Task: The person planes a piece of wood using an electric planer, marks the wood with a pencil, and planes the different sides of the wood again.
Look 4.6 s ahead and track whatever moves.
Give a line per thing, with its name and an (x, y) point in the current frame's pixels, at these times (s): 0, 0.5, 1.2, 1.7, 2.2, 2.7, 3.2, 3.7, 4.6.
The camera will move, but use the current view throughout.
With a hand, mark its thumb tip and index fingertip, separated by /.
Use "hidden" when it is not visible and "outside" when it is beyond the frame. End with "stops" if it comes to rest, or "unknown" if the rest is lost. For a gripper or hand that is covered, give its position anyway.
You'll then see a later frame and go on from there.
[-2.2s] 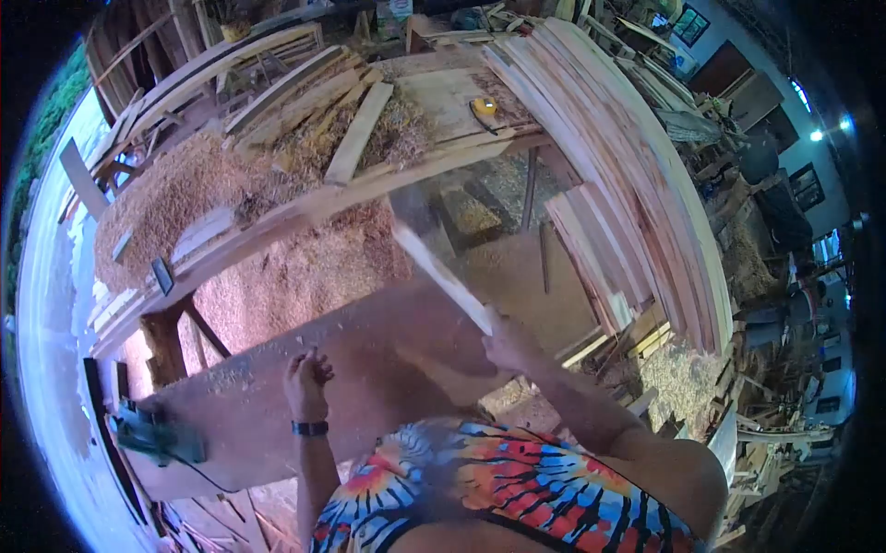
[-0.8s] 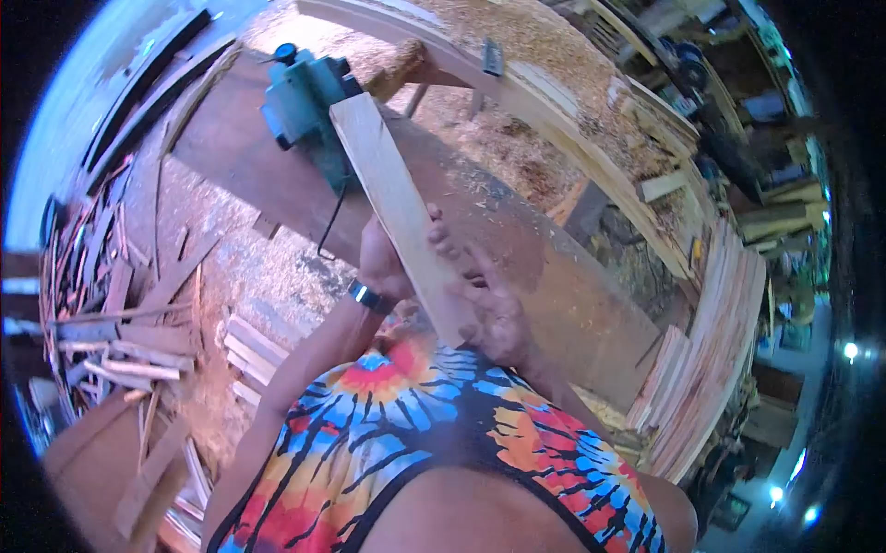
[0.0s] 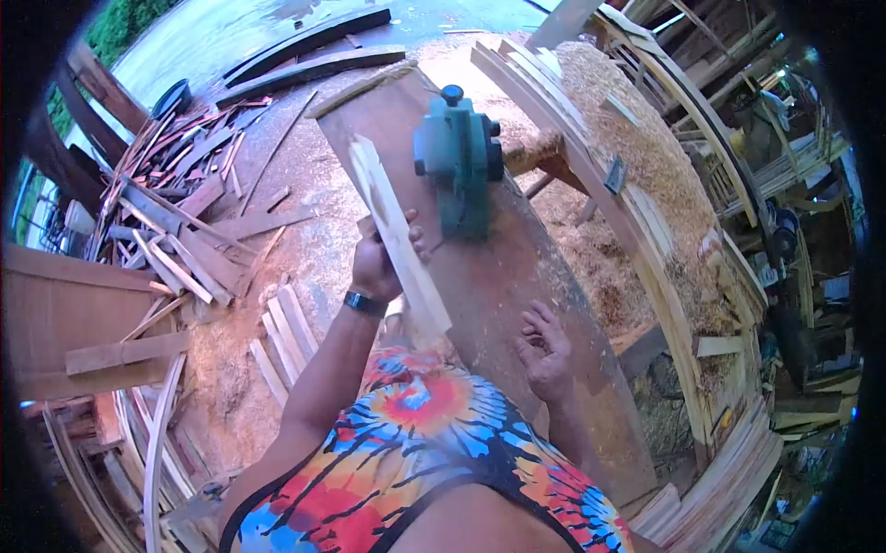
short pale wooden board: (399, 242) (357, 138) (338, 109) (333, 104) (334, 105) (343, 104) (345, 105) (342, 106) (334, 108)
left hand: (379, 213)/(415, 214) (348, 129)/(360, 129) (308, 98)/(336, 93) (309, 94)/(334, 90) (309, 95)/(339, 94) (301, 98)/(338, 95) stops
right hand: (516, 343)/(526, 313) (449, 172)/(483, 132) (452, 151)/(478, 123) stops

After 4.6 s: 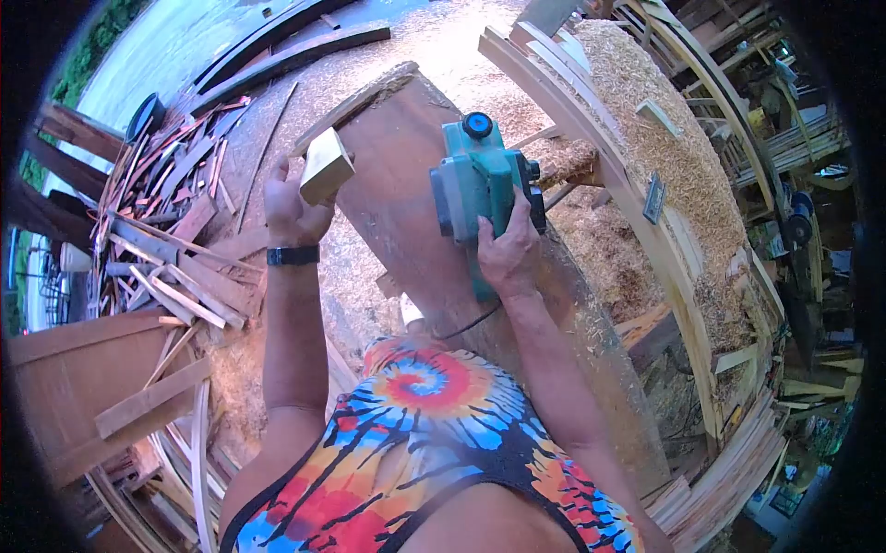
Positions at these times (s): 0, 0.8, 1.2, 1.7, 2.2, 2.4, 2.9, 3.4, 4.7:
short pale wooden board: (325, 165) (360, 206) (370, 206) (377, 206) (373, 202) (369, 199) (360, 193) (360, 193) (369, 201)
teal electric planer: (483, 191) (483, 193) (481, 201) (455, 319) (443, 305) (438, 298) (403, 258) (349, 186) (510, 228)
left hand: (280, 157)/(327, 141) (378, 207)/(333, 185) (371, 182)/(339, 165) (333, 153)/(317, 131) (334, 154)/(318, 131) unknown
right hand: (485, 218)/(516, 184) (481, 206)/(503, 195) (476, 205)/(483, 203) (457, 366)/(473, 344) (442, 357)/(461, 337) (435, 350)/(455, 332) (396, 302)/(419, 288) (326, 208)/(351, 199) (510, 241)/(521, 233)

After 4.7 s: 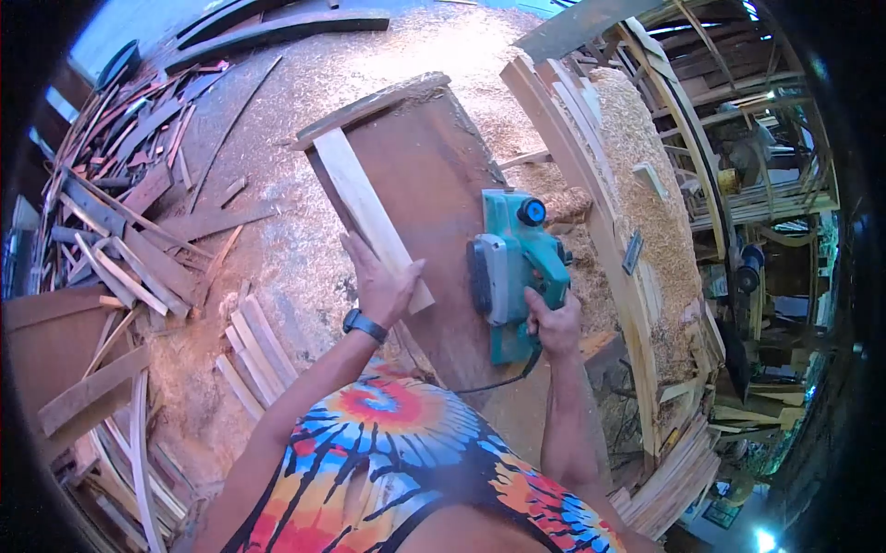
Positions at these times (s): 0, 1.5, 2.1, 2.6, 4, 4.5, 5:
short pale wooden board: (371, 216) (352, 203) (357, 203) (374, 234) hidden (380, 222) (361, 199)
teal electric planer: (518, 271) (521, 280) (524, 279) (525, 284) (449, 335) (437, 318) (446, 299)
left hand: (420, 263)/(347, 235) (330, 213)/(359, 210) (331, 209)/(363, 207) (405, 250)/(355, 226) unknown
right hand: (527, 290)/(533, 281) (519, 283)/(524, 274) (519, 284)/(526, 280) (521, 282)/(528, 280) (454, 385)/(461, 366) (443, 366)/(452, 347) (446, 336)/(457, 303)

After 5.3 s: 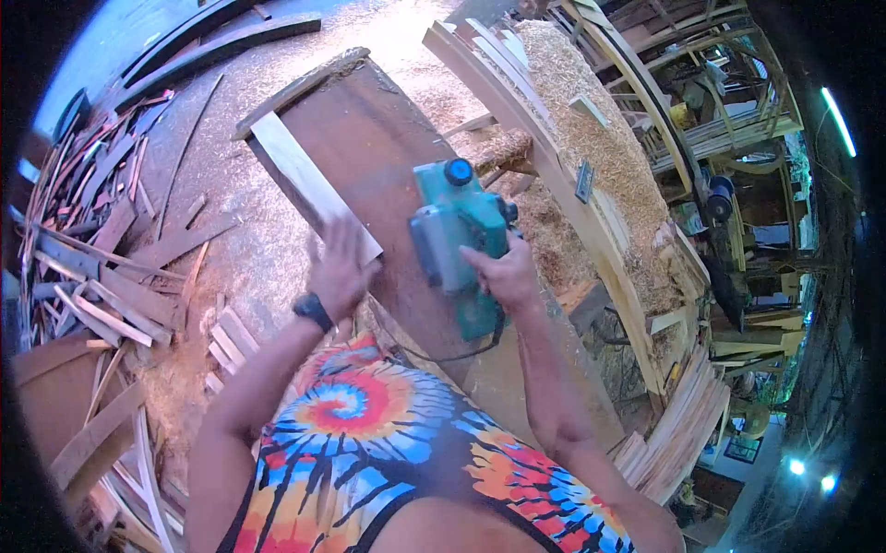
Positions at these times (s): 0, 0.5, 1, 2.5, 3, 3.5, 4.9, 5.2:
short pale wooden board: (316, 187) (316, 187) (310, 171) (364, 144) (327, 192) (317, 187) hidden (272, 149)
teal electric planer: (462, 236) (455, 200) (457, 202) (464, 200) (460, 201) (410, 279) (289, 154) (251, 115)
left hand: (373, 261)/(355, 221) (394, 272)/(333, 240) (363, 217)/(306, 194) (341, 168)/(307, 146) (374, 254)/(344, 218) (278, 131)/(261, 109) (197, 173)/(201, 170) (222, 218)/(236, 223)
right hand: (463, 252)/(472, 233) (457, 202)/(465, 196) (454, 204)/(459, 194) (456, 207)/(462, 191) (457, 215)/(459, 204) (426, 329)/(434, 306) (282, 182)/(302, 169) (229, 132)/(246, 110)

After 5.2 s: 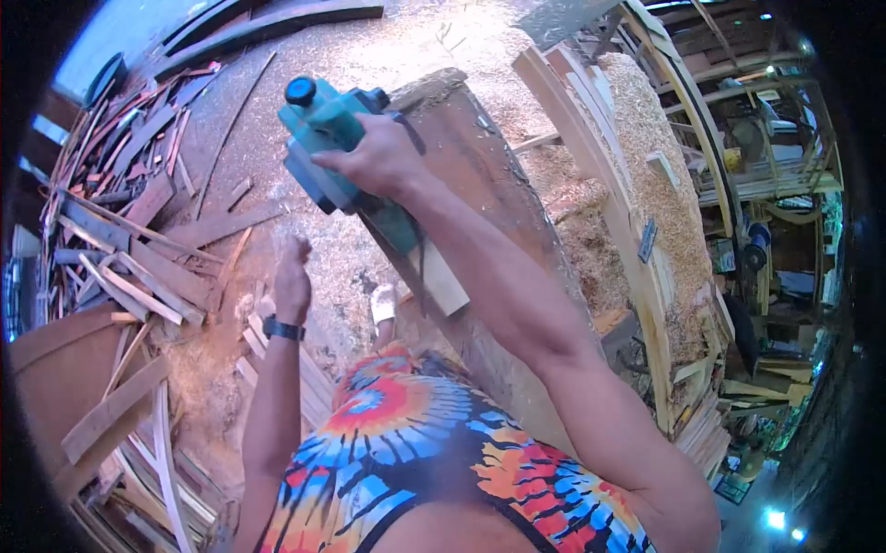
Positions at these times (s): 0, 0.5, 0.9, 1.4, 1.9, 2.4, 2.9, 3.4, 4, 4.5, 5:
short pale wooden board: (424, 256) (424, 256) (424, 267) (478, 384) (523, 416) (496, 381) (513, 404) (513, 408) (499, 410) (493, 401) (494, 402)
teal electric planer: (345, 149) (500, 237) (539, 253) stops
left hand: (292, 242)/(304, 243) (414, 276)/(390, 238) (464, 278)/(401, 242) (438, 307)/(412, 276) (467, 328)/(434, 279) (455, 309)/(381, 255) (465, 317)/(406, 265) (469, 310)/(415, 267) (474, 311)/(404, 261) (467, 317)/(364, 267) (463, 323)/(359, 268)
right hand: (320, 169)/(337, 140) (506, 242)/(514, 225) (542, 262)/(547, 246) (534, 245)/(540, 234) (533, 245)/(538, 235) (533, 246)/(539, 235) (535, 246)/(541, 240) (536, 250)/(542, 239) (536, 246)/(543, 243) (539, 255)/(544, 249) (533, 245)/(539, 237)

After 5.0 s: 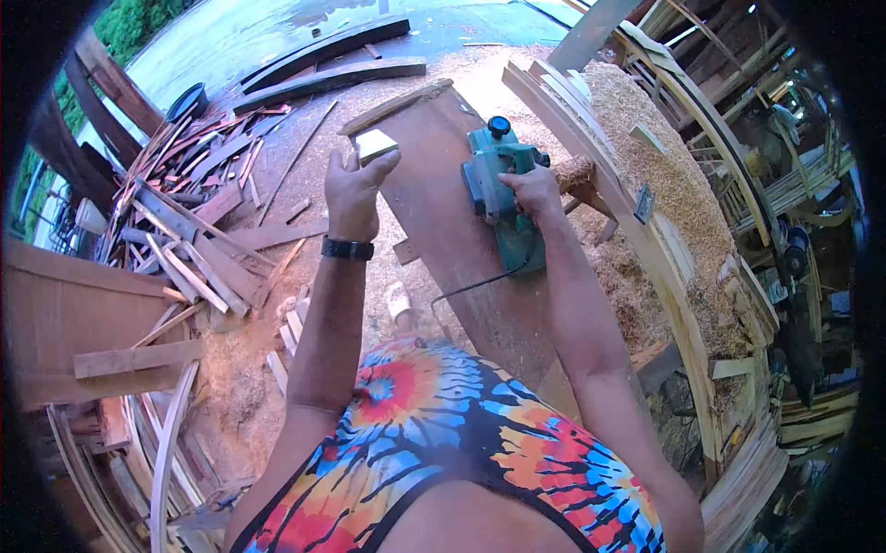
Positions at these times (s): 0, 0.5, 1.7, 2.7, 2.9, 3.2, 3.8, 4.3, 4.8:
short pale wooden board: (375, 147) (375, 145) (391, 146) (397, 167) (391, 164) (390, 159) (394, 151) (397, 172) (406, 173)
teal electric planer: (505, 184) (505, 184) (505, 184) (505, 184) (505, 184) (505, 184) (505, 184) (503, 182) (482, 226)
left hand: (390, 155)/(342, 147) (382, 152)/(362, 146) (380, 154)/(394, 139) (384, 170)/(408, 170) (381, 167)/(397, 170) (376, 152)/(400, 154) (363, 129)/(398, 132) (423, 215)/(392, 188) (407, 154)/(382, 139)
right hand: (498, 176)/(509, 177) (498, 175)/(509, 176) (496, 175)/(506, 176) (501, 177)/(509, 174) (502, 177)/(506, 169) (498, 174)/(506, 174) (494, 177)/(509, 181) (497, 177)/(503, 170) (488, 223)/(494, 226)

